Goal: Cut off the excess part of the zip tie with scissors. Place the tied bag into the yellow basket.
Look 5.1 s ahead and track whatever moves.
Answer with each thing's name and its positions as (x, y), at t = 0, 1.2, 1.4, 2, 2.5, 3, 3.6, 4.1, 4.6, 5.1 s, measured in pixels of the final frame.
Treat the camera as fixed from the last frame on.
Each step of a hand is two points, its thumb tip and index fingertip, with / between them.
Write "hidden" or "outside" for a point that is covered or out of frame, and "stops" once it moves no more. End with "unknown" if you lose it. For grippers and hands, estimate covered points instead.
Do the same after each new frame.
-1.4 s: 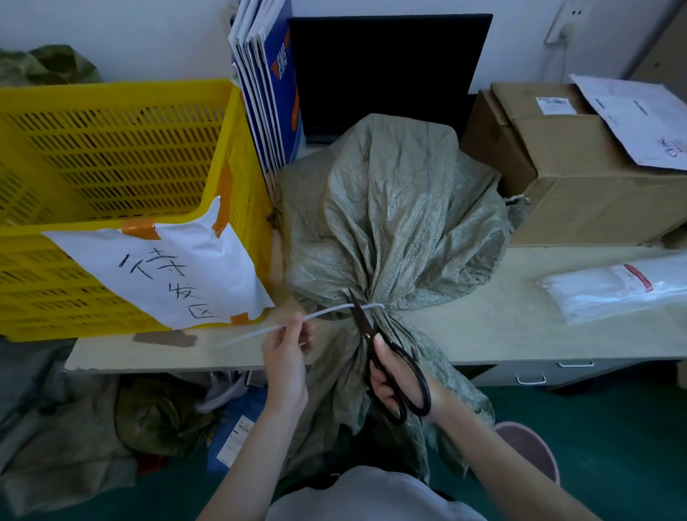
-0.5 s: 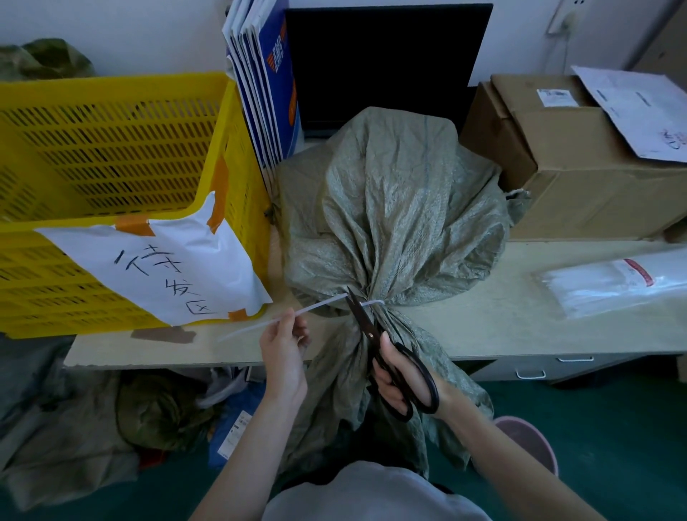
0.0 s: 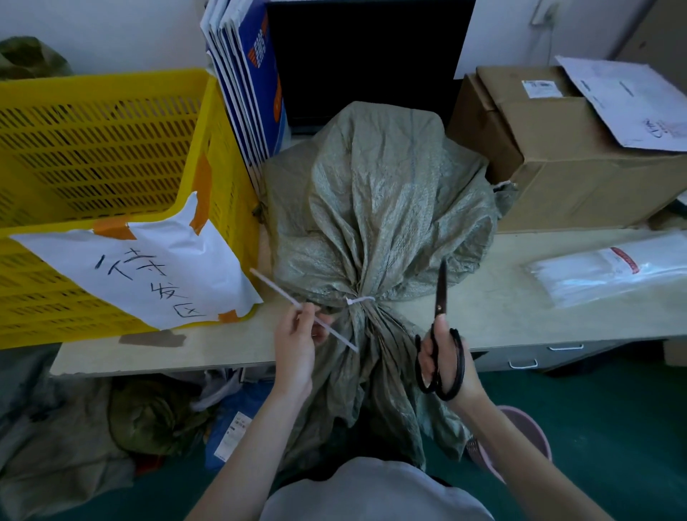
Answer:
black scissors: (440, 338) (467, 289) (475, 287) stops
white zip tie tail: (304, 309) (382, 288) (399, 291) (428, 326) (509, 367) (557, 445) (555, 449) (548, 436) hidden hidden
left hand: (310, 305)/(321, 312) (370, 304)/(380, 313) (380, 307)/(386, 319) (410, 323)/(405, 328) (483, 332)/(473, 339) (521, 375)/(517, 384) (544, 392)/(545, 403) (546, 400)/(547, 411) (525, 374)/(530, 386) (446, 320)/(455, 330)
right hand: (433, 314)/(427, 353) (479, 294)/(470, 283) (449, 271)/(440, 271) (469, 332)/(463, 332) (544, 400)/(536, 393) (560, 484)/(555, 479) (554, 474)/(549, 466) (563, 467)/(560, 457) (567, 439)/(568, 430) (496, 348)/(488, 345)

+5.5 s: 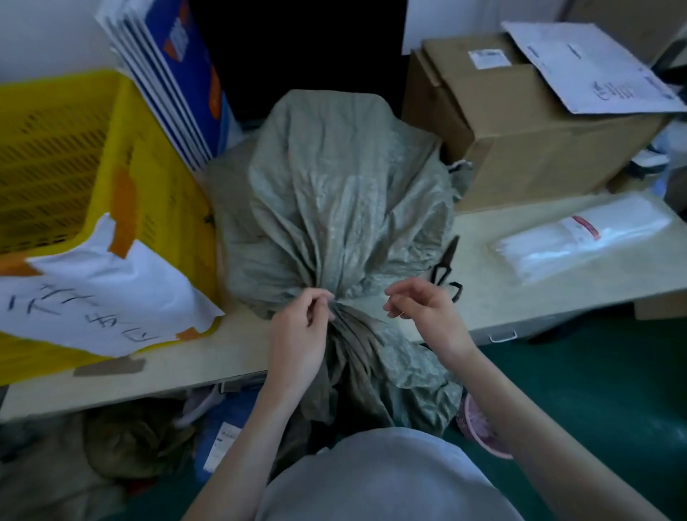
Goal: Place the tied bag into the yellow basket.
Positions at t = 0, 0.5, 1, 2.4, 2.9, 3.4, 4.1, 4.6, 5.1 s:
gray-green woven bag: (335, 226) (335, 226) (348, 224) (337, 201) (322, 178) (328, 170) (357, 163) (374, 200) (381, 208)
left hand: (322, 295)/(335, 297) (304, 314)/(306, 314) (363, 303)/(350, 305) (250, 208)/(232, 164) (246, 113)/(262, 78) (257, 186)/(192, 71) outside (333, 94)/(280, 7) (335, 98)/(319, 50)
right hand: (396, 299)/(387, 296) (371, 284)/(361, 278) (378, 286)/(342, 249) (378, 176)/(378, 151) (301, 170)/(303, 119) (323, 100)/(325, 86) outside (361, 32)/(358, 14) (366, 61)/(373, 40)

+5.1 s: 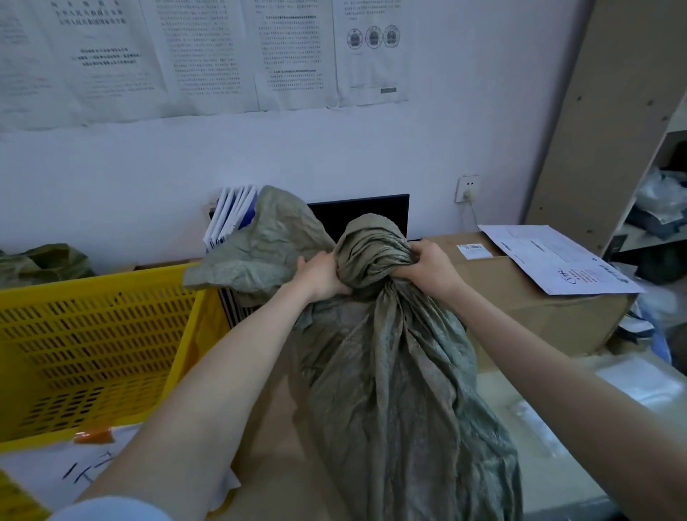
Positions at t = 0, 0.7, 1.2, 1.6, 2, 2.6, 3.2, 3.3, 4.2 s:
gray-green woven bag: (397, 365) (379, 342) (363, 216) (298, 184) (139, 231) outside outside outside outside
left hand: (361, 291)/(349, 258) (285, 200)/(281, 200) (206, 74)/(194, 53) outside outside outside outside outside outside
right hand: (385, 274)/(389, 261) (398, 245)/(396, 240) (401, 109)/(390, 83) (341, 46)/outside (145, 30)/outside outside outside outside outside

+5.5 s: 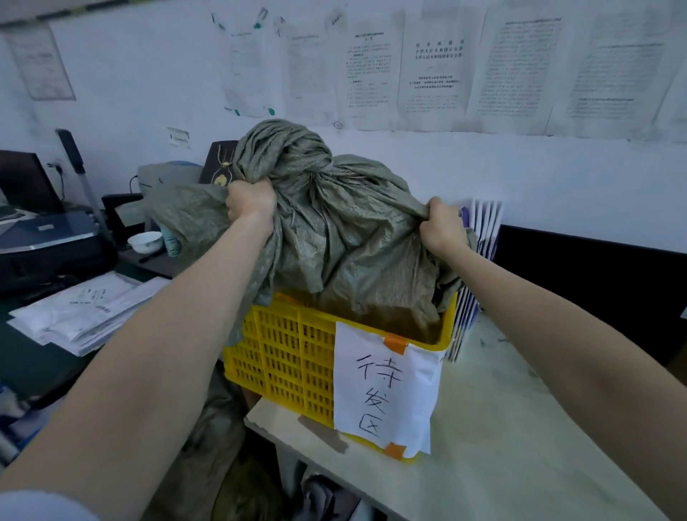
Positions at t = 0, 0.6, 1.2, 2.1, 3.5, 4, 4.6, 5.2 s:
gray-green woven bag: (338, 236) (329, 266) (338, 277) (347, 273) (341, 279) (339, 284) (338, 282) (337, 278)
left hand: (260, 180)/(251, 186) (291, 226)/(275, 225) (293, 227)/(283, 230) (352, 246)/(335, 232) (363, 298)/(358, 296) (357, 268)/(365, 240) (342, 306)/(348, 286) (321, 285)/(340, 301)
right hand: (435, 223)/(431, 217) (414, 243)/(408, 241) (389, 262)/(392, 257) (405, 238)/(403, 233) (406, 298)/(398, 272) (408, 305)/(392, 288) (394, 339)/(376, 335) (388, 310)/(380, 313)

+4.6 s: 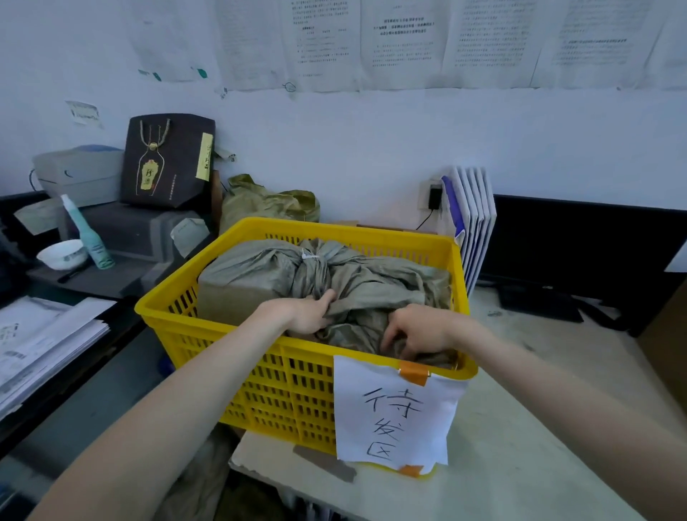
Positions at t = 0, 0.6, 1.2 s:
left hand: (330, 318)/(332, 290) (303, 300)/(328, 314) (337, 345)/(338, 357)
right hand: (402, 356)/(378, 351) (395, 327)/(383, 329) (413, 357)/(407, 377)

